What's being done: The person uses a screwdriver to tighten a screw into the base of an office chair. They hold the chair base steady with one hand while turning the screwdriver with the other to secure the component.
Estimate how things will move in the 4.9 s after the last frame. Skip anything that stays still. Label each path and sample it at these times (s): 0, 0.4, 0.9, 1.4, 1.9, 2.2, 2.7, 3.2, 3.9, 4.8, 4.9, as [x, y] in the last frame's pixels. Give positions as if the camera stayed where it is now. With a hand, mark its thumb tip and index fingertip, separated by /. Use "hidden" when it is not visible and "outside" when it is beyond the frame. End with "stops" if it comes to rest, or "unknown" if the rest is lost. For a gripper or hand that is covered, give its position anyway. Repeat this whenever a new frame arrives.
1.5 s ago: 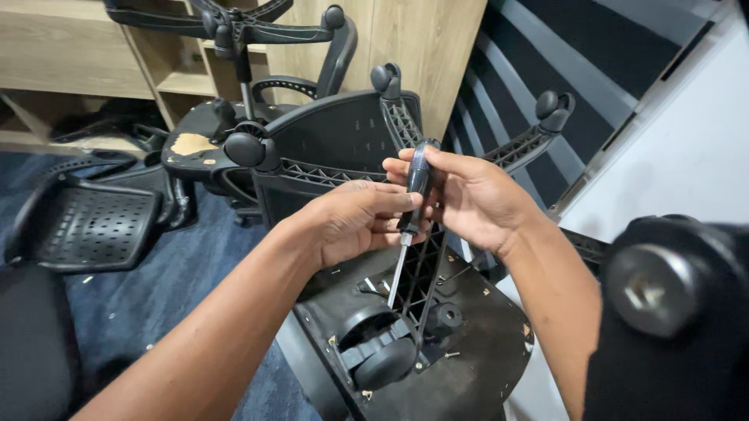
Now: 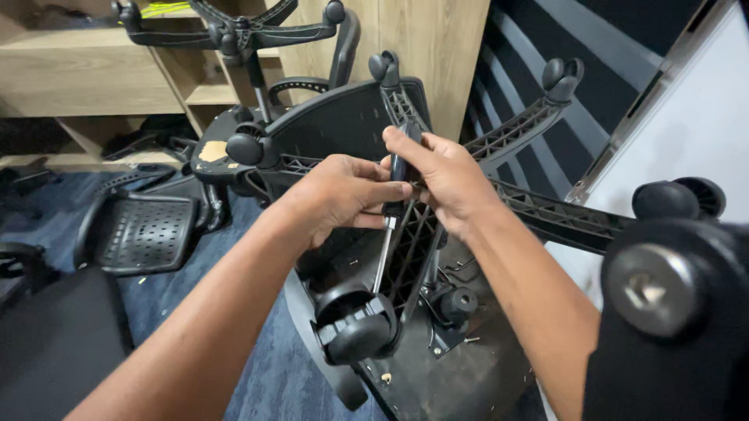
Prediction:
small silver bolt: hidden [425, 187] hidden hidden hidden [434, 198] [437, 193] [439, 188] [432, 183] [430, 174] [432, 173]
left hand: [408, 189]/[406, 193] [398, 186]/[396, 189] [404, 191]/[409, 194] [402, 190]/[408, 196] [396, 197]/[408, 202] [408, 191]/[417, 193] [408, 188]/[408, 196] [412, 181]/[414, 190] [397, 174]/[403, 180] [405, 178]/[404, 179] [407, 180]/[402, 175]
right hand: [393, 132]/[389, 153] [404, 133]/[400, 144] [412, 134]/[389, 142] [418, 146]/[406, 154] [418, 155]/[406, 161] [416, 144]/[406, 156] [418, 148]/[409, 159] [419, 142]/[413, 145] [422, 132]/[404, 133] [413, 134]/[402, 129] [413, 134]/[402, 130]

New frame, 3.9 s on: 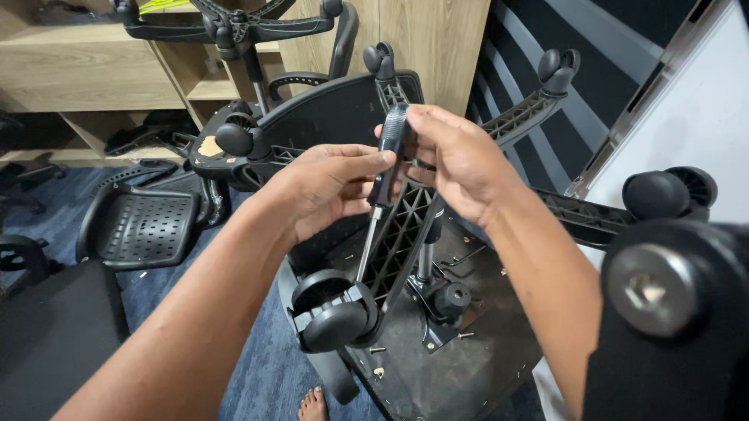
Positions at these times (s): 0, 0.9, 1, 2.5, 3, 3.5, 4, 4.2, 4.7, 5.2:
left hand: [388, 156]/[395, 164] [396, 161]/[396, 163] [398, 164]/[393, 159] [396, 162]/[391, 165] [407, 169]/[397, 166] [396, 159]/[398, 166] [403, 157]/[403, 162] [404, 167]/[389, 169] [396, 170]/[388, 179] [401, 169]/[405, 179]
right hand: [413, 113]/[396, 116] [404, 116]/[394, 111] [404, 116]/[394, 113] [404, 120]/[402, 124] [402, 114]/[400, 120] [414, 113]/[401, 111] [402, 116]/[386, 121] stops

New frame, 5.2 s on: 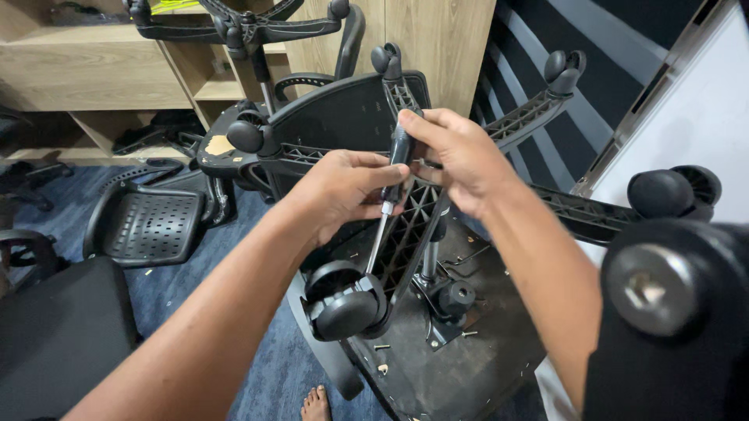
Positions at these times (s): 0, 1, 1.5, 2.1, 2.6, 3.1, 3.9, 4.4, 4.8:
left hand: [406, 168]/[411, 178] [402, 167]/[415, 176] [404, 176]/[409, 181] [416, 175]/[416, 183] [420, 184]/[417, 187] [410, 179]/[410, 182] [396, 175]/[406, 183] [391, 174]/[404, 180] [401, 168]/[406, 178]
right hand: [408, 117]/[405, 125] [419, 109]/[394, 120] [406, 117]/[404, 134] [401, 118]/[399, 131] [395, 127]/[401, 137] [407, 124]/[411, 138] [420, 129]/[407, 132] [416, 124]/[395, 126] [408, 118]/[392, 131]

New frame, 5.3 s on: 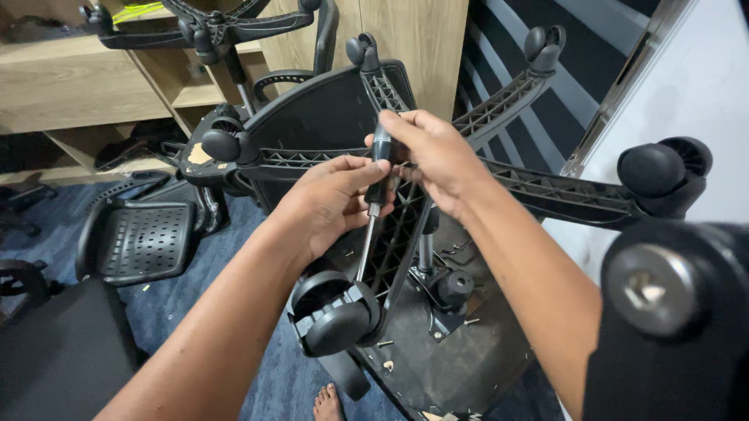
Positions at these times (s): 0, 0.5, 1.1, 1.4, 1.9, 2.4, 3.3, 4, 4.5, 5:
left hand: [384, 166]/[386, 173] [385, 164]/[389, 170] [386, 154]/[401, 169] [399, 160]/[398, 170] [399, 163]/[403, 172] [385, 163]/[389, 170] [392, 161]/[398, 172] [377, 162]/[390, 179] [372, 157]/[389, 173] [376, 157]/[389, 172]

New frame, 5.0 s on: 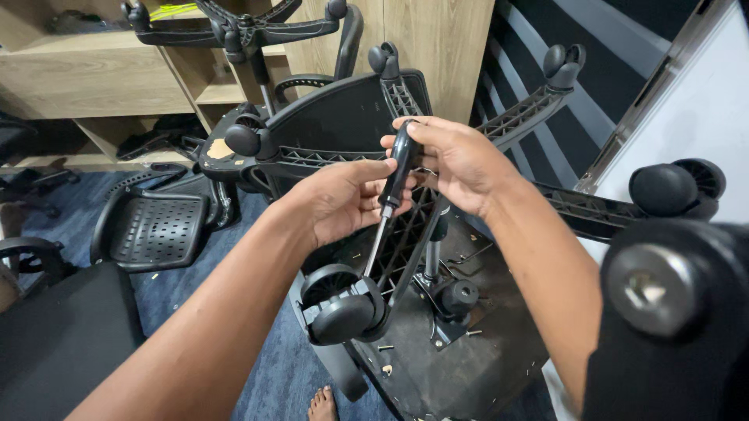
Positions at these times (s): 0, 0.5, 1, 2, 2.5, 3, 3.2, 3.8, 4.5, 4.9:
small silver bolt: [425, 171] [429, 173] [426, 177] hidden hidden hidden [420, 174] [426, 173] [438, 180] [428, 178]
left hand: [392, 160]/[404, 175] [399, 163]/[409, 175] [397, 164]/[406, 178] [393, 169]/[398, 179] [389, 177]/[396, 188] [391, 171]/[398, 180] [402, 165]/[400, 177] [395, 169]/[408, 184] [402, 171]/[405, 180] [393, 168]/[407, 180]
right hand: [412, 125]/[396, 127] [418, 125]/[401, 127] [414, 127]/[398, 135] [411, 123]/[393, 120] [410, 129]/[393, 133] [416, 126]/[393, 126] [402, 126]/[394, 132] [414, 131]/[399, 132] [413, 135]/[413, 143] [414, 128]/[399, 136]

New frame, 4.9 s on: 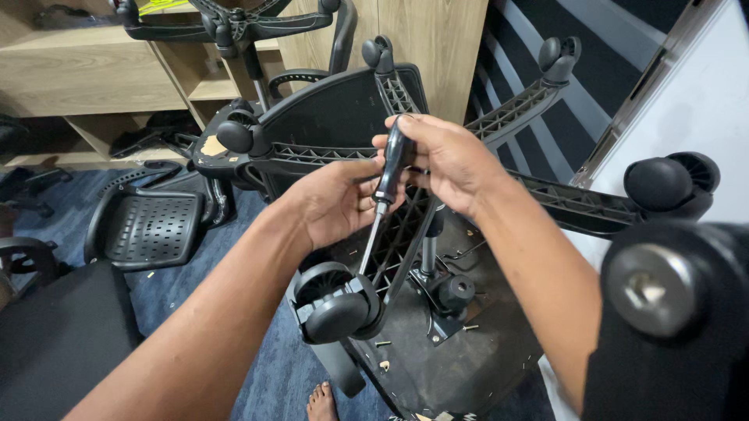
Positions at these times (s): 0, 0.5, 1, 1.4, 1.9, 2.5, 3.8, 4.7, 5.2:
left hand: [382, 159]/[397, 171] [383, 151]/[404, 167] [391, 157]/[406, 170] [406, 153]/[408, 164] [405, 153]/[404, 162] [400, 161]/[408, 176] [395, 155]/[412, 171] [397, 170]/[398, 181] [385, 170]/[406, 184]
right hand: [403, 118]/[388, 126] [412, 118]/[390, 121] [414, 119]/[396, 119] [400, 123]/[404, 130] [395, 121]/[396, 131] [398, 124]/[392, 138] [421, 118]/[401, 125] [397, 128]/[403, 139] [396, 130]/[403, 142]

